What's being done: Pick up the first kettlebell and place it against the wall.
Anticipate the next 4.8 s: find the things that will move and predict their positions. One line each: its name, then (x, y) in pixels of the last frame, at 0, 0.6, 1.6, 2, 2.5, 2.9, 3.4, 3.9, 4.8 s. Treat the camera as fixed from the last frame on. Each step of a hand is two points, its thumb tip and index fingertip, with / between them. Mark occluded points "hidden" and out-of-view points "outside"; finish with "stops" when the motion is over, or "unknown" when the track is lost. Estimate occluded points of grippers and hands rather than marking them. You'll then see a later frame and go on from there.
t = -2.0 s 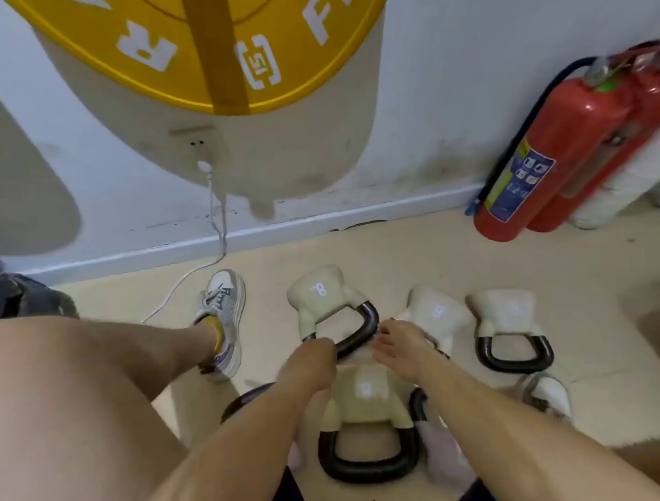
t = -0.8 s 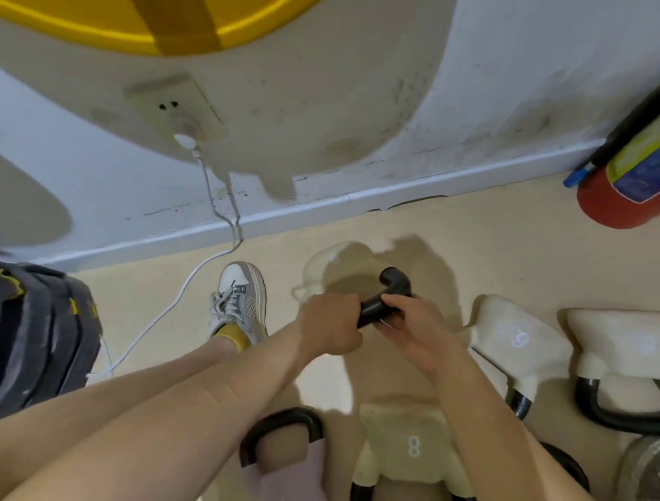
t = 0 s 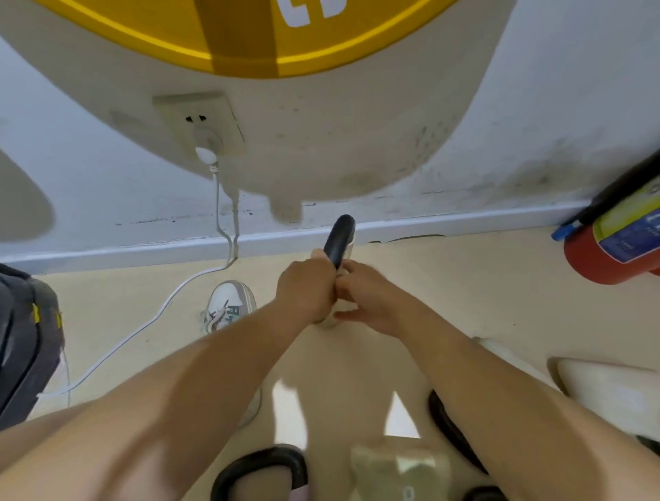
olive-beige kettlebell marked 8: (336, 253) (314, 266) (314, 272) (309, 264) (309, 243) (309, 244) (308, 245) (311, 255) (325, 270)
left hand: (318, 293)/(316, 270) (263, 272)/(277, 277) (317, 246)/(322, 259) (317, 240)/(317, 247) (316, 214)/(317, 226) (312, 213)/(315, 226) (312, 214)/(315, 227) (314, 240)/(311, 198) (459, 293)/(447, 302)
right hand: (336, 294)/(319, 268) (317, 311)/(328, 290) (318, 258)/(302, 274) (299, 295)/(298, 280) (287, 256)/(296, 243) (289, 270)/(294, 258) (290, 265)/(296, 256) (302, 281)/(306, 266) (472, 397)/(454, 377)

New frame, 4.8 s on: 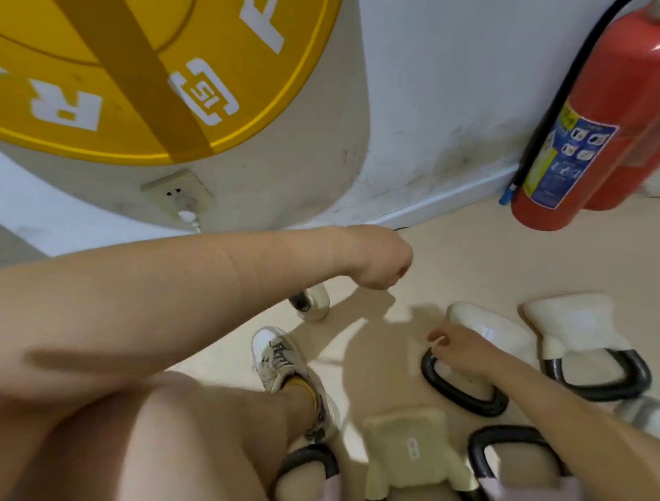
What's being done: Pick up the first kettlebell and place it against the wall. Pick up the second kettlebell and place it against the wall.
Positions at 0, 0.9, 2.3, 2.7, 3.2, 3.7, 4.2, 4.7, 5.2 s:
cream kettlebell marked 6: (483, 351) (475, 356) (434, 315) (429, 315) (408, 324) (362, 283) (333, 253) (329, 266) (335, 267)
left hand: (385, 264)/(379, 272) (456, 391)/(460, 381) (426, 284)/(411, 286) (434, 295)/(416, 323) (400, 289)/(411, 299) (361, 252)/(379, 262) (336, 244)/(341, 233) (333, 233)/(319, 246) (329, 227)/(332, 235)
right hand: (438, 347)/(426, 338) (490, 399)/(495, 399) (454, 287)/(456, 288) (426, 277)/(433, 278) (401, 291)/(402, 331) (364, 249)/(353, 275) (339, 242)/(331, 256) (324, 266)/(329, 263) (328, 262)/(329, 252)

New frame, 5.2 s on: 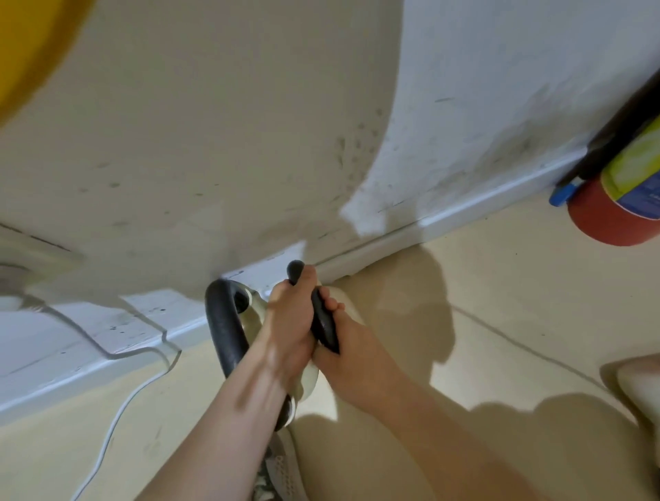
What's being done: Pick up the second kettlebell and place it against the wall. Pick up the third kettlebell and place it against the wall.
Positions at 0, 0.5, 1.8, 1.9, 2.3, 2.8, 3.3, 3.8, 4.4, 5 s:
cream kettlebell marked 6: (322, 312) (319, 310) (340, 326) (320, 310) stops
cream kettlebell marked 6: (641, 398) (641, 398) (641, 398) (641, 398) (641, 398) (652, 407) (626, 401) (600, 385) (617, 383) (522, 350)
left hand: (312, 269)/(318, 285) (319, 265)/(324, 280) (299, 346)/(336, 344) (306, 364)/(345, 356) outside outside outside outside outside (636, 380)/outside
right hand: (315, 337)/(315, 310) (318, 334)/(316, 307) (432, 350)/(437, 331) (501, 366)/(490, 349) outside outside outside outside outside outside/(640, 383)

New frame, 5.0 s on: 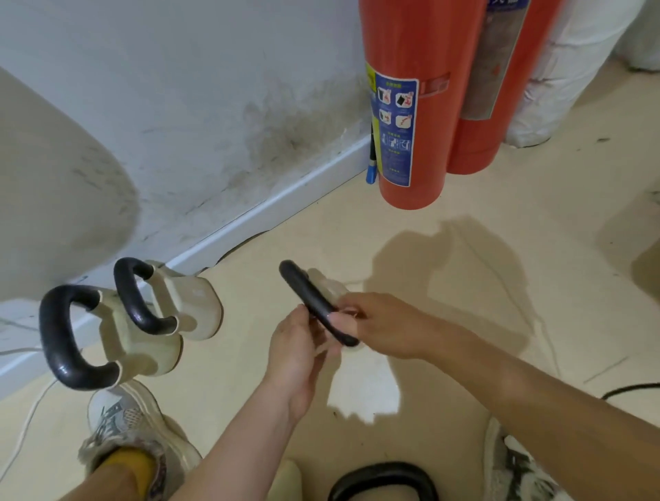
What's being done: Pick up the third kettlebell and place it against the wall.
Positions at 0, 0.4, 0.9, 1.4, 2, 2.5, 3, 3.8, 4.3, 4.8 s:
cream kettlebell marked 6: (325, 305) (315, 302) (293, 287) (230, 251) (229, 260) (226, 268) (230, 269) (221, 265) (223, 263) (217, 267)
left hand: (314, 309)/(340, 312) (316, 286)/(332, 290) (271, 252)/(281, 268) (205, 217)/(215, 227) (191, 228)/(201, 238) (197, 231)/(200, 242) (190, 229)/(197, 235) (192, 237)/(193, 235) (189, 235)/(181, 228) (197, 306)/(198, 294)
right hand: (328, 319)/(327, 311) (328, 329)/(325, 323) (284, 309)/(282, 312) (203, 272)/(194, 268) (207, 282)/(211, 271) (205, 296)/(212, 292) (208, 298)/(226, 255) (203, 294)/(196, 292) (203, 295)/(198, 292) (206, 312)/(224, 308)

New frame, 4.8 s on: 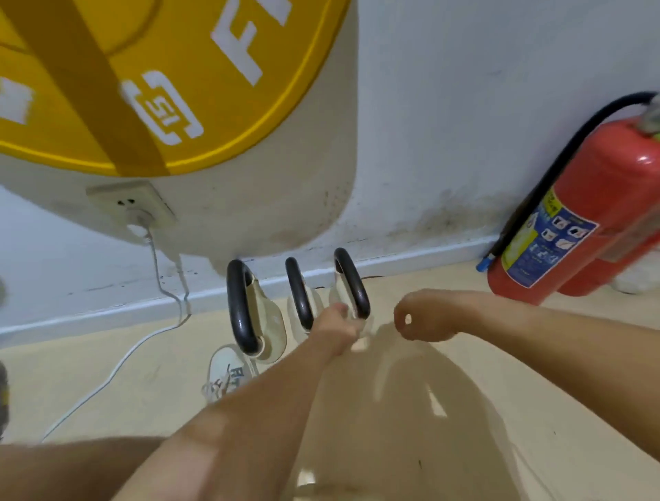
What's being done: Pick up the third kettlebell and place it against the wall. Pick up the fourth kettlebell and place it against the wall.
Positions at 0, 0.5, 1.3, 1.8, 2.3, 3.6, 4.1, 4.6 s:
lilac kettlebell with black handle: hidden hidden outside outside outside (218, 463) (216, 450) (215, 418)
left hand: (363, 319)/(352, 309) (315, 493)/(362, 495) outside outside outside (216, 467)/(218, 451) (211, 438)/(227, 380) (219, 431)/(231, 408)
right hand: (404, 328)/(402, 329) (396, 455)/(383, 430) outside outside outside (222, 457)/(227, 436) (211, 459)/(209, 459) (222, 442)/(218, 431)

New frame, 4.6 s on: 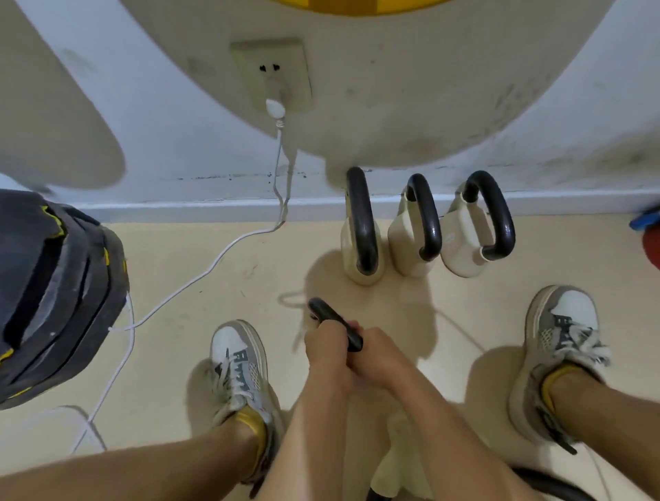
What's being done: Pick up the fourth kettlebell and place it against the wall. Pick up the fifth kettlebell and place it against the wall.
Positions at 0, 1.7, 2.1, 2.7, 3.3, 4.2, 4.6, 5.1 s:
lilac kettlebell with black handle: (336, 326) (309, 236) (301, 229) (302, 234) (310, 235) (309, 246) (306, 236) (306, 236)
left hand: (340, 340)/(348, 321) (305, 216)/(311, 213) (293, 206)/(300, 203) (304, 227)/(303, 215) (304, 222)/(302, 222) (314, 214)/(294, 241) outside outside
right hand: (342, 350)/(334, 339) (301, 227)/(283, 229) (278, 243)/(282, 242) (304, 199)/(300, 200) (347, 227)/(355, 210) (382, 246)/(377, 225) (611, 377)/(584, 306) outside/(501, 477)

